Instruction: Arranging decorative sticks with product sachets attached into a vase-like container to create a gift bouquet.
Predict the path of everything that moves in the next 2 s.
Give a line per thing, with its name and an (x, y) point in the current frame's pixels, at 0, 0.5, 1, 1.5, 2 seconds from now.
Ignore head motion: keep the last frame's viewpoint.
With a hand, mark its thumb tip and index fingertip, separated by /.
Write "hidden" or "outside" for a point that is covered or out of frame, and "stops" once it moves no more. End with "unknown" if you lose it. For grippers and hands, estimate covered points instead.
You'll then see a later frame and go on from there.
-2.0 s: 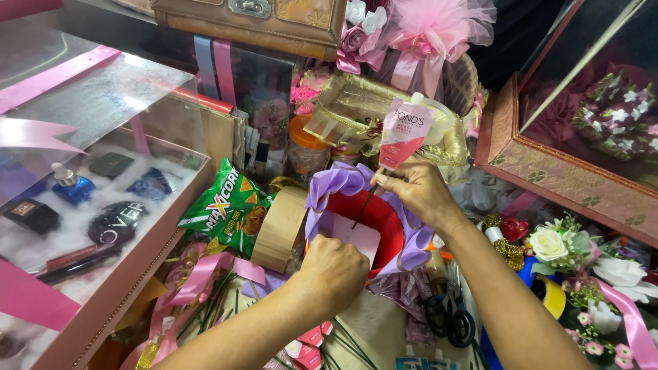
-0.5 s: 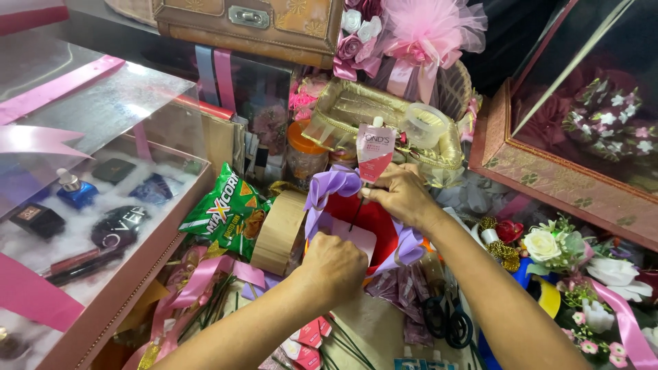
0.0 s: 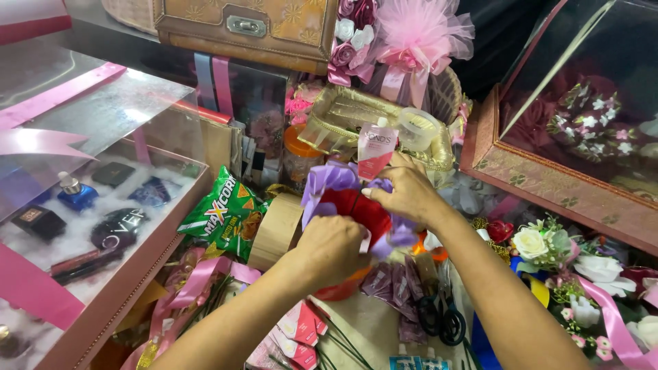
left hand: (368, 259)/(359, 245) (376, 236)/(371, 229) (361, 204)/(348, 205) (350, 199)/(349, 200) (349, 200)/(351, 202)
right hand: (369, 198)/(376, 192) (366, 181)/(367, 180) (372, 185)/(369, 178) (368, 179)/(365, 174) (367, 182)/(363, 175)

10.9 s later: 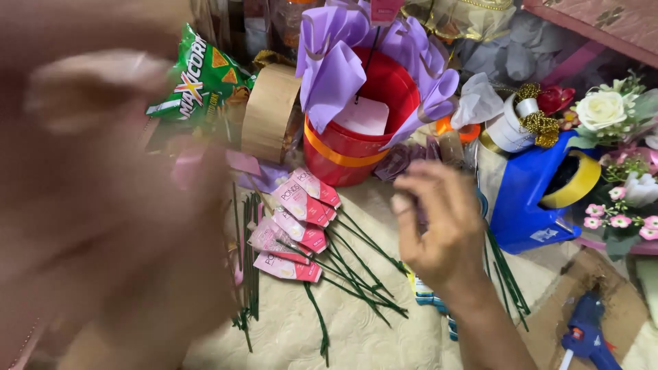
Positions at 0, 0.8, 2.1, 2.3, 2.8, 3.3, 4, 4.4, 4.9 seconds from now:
pink Pond's sachet on a stick: (317, 188) (317, 188) (317, 188) (317, 188) (306, 205) (376, 105) (379, 67) (428, 28) outside
left hand: (354, 86)/(331, 37) (354, 81)/(339, 102) (342, 118)/(345, 28) (330, 160)/(331, 75) (280, 141)/(269, 119) (366, 190)/(378, 166) (393, 141)/(400, 125) (413, 119)/(389, 135) (383, 99)/(399, 71)
right hand: (401, 196)/(400, 182) (441, 103)/(425, 93) (376, 204)/(370, 197) (356, 217)/(357, 217) (359, 241)/(370, 248) (392, 201)/(389, 205) (375, 175)/(370, 194) (395, 151)/(382, 154) outside

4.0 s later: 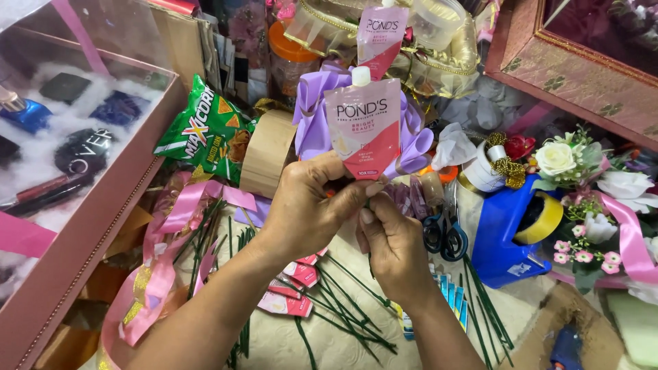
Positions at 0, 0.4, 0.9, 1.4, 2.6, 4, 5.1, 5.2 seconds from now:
pink Pond's sachet on a stick: (365, 128) (401, 103) (587, 10) (472, 31) (435, 51) (434, 45) (436, 43) (439, 42)
left hand: (378, 184)/(384, 172) (393, 167)/(374, 179) (369, 148)/(382, 126) (360, 147)/(366, 142) (348, 195)/(344, 202) stops
right hand: (363, 213)/(359, 230) (380, 193)/(369, 195) (477, 75)/(461, 82) (394, 86)/(388, 86) (383, 98)/(378, 100) (387, 109)/(385, 108) (391, 95)/(395, 100) (391, 95)/(394, 100)

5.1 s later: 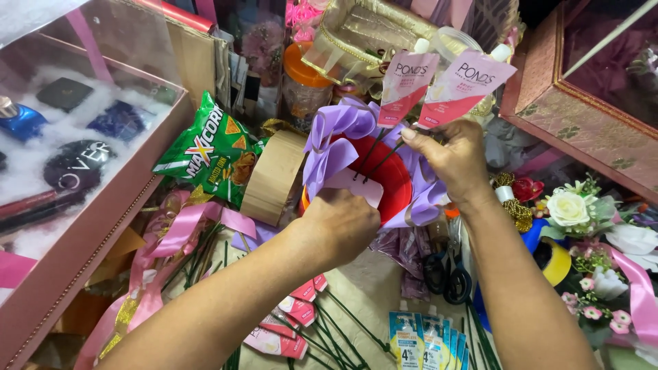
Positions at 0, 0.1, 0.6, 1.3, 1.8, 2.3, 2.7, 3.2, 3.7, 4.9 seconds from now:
right hand: (408, 134)/(412, 139) (408, 134)/(411, 139) (402, 140)/(403, 140) (401, 136)/(403, 138) (405, 142)/(406, 142) (403, 141)/(404, 142) (406, 145)/(408, 144) (410, 143)/(411, 142) (405, 143)/(406, 141) (399, 141)/(398, 140)

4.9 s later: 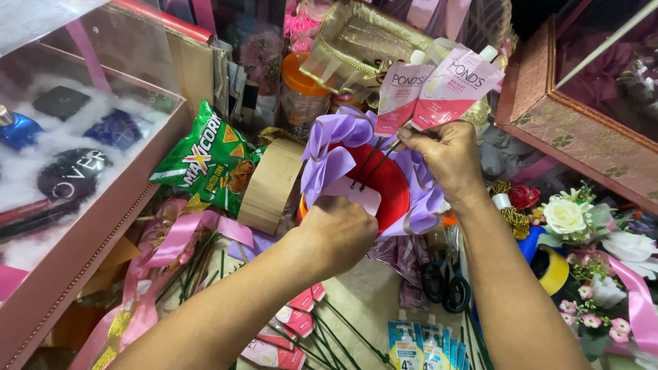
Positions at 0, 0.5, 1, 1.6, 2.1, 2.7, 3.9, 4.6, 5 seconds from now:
pink Pond's sachet on a stick: (454, 88) (450, 94) (440, 105) (433, 107) stops
pink Pond's sachet on a stick: (307, 297) (307, 297) (307, 297) (307, 297) (307, 297) (307, 297) (298, 279) (262, 282) (263, 270)
red bucket with purple paper ruffles: (362, 191) (362, 191) (362, 192) (362, 192) (361, 191) (362, 191) (356, 205) stops
left hand: (353, 231)/(351, 241) (355, 229)/(351, 240) (353, 232)/(350, 242) (355, 236)/(349, 241) (364, 240)/(352, 240) (367, 241)/(352, 240) (277, 274)/(267, 295) (324, 333)/(334, 303) (319, 310)/(330, 309)
right hand: (396, 149)/(396, 147) (397, 148)/(397, 145) (388, 153)/(389, 156) (392, 155)/(391, 162) (386, 157)/(387, 157) (408, 142)/(411, 154) (341, 321)/(351, 319) (337, 339)/(328, 332) (326, 321)/(310, 291)

